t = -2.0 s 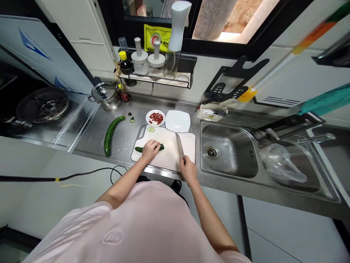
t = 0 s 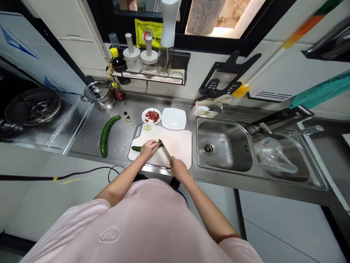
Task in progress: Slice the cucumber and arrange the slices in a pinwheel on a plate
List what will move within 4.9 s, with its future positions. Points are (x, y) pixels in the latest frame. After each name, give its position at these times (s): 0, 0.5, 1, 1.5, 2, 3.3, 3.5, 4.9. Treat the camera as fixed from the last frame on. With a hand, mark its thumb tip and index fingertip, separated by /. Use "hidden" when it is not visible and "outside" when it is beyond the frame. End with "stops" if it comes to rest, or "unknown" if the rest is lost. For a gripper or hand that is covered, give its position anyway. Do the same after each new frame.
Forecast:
kitchen knife with black handle: (166, 153) (165, 150) (163, 146) (165, 151) (162, 145) (165, 151) stops
right hand: (172, 162)/(171, 162) (170, 159)/(169, 159) (168, 155)/(167, 155) (170, 159)/(169, 159) (167, 154)/(166, 153) (169, 159)/(169, 158) stops

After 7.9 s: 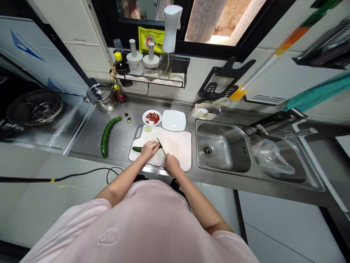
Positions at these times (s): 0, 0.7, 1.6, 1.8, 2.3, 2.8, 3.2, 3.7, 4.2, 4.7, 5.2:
kitchen knife with black handle: (164, 150) (169, 151) (168, 151) (170, 151) (172, 152) (172, 152) (172, 152) (173, 152) (173, 149) (168, 148) (165, 149)
thin cucumber slice: hidden hidden (143, 130) (132, 126) (128, 121) stops
left hand: (159, 146)/(161, 146) (159, 145)/(160, 144) (145, 130)/(144, 129) (134, 126)/(133, 126) (129, 124)/(128, 122) (129, 122)/(125, 120) (130, 122)/(128, 123) (128, 124)/(126, 124) (144, 133)/(143, 131) (155, 145)/(156, 144) (158, 147)/(160, 145)
right hand: (168, 159)/(167, 158) (175, 164)/(174, 161) (172, 163)/(174, 154) (174, 163)/(176, 154) (175, 163)/(177, 155) (175, 163)/(176, 156) (176, 163)/(177, 156) (176, 163)/(176, 157) (176, 158)/(176, 156) (172, 157)/(172, 157) (169, 157)/(169, 158)

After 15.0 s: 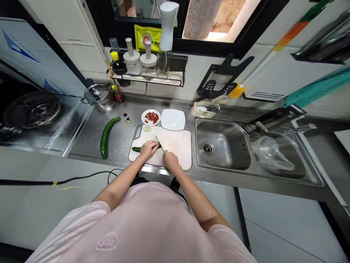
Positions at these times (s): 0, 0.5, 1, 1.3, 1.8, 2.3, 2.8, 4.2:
kitchen knife with black handle: (161, 147) (165, 152) (161, 147) (162, 148) (165, 153) (167, 153) (169, 153) (172, 153)
right hand: (167, 155)/(165, 155) (169, 162)/(169, 162) (167, 155)/(166, 155) (167, 156)/(166, 156) (170, 162)/(169, 162) (171, 162)/(172, 163) (174, 160)/(174, 160) (175, 161)/(177, 153)

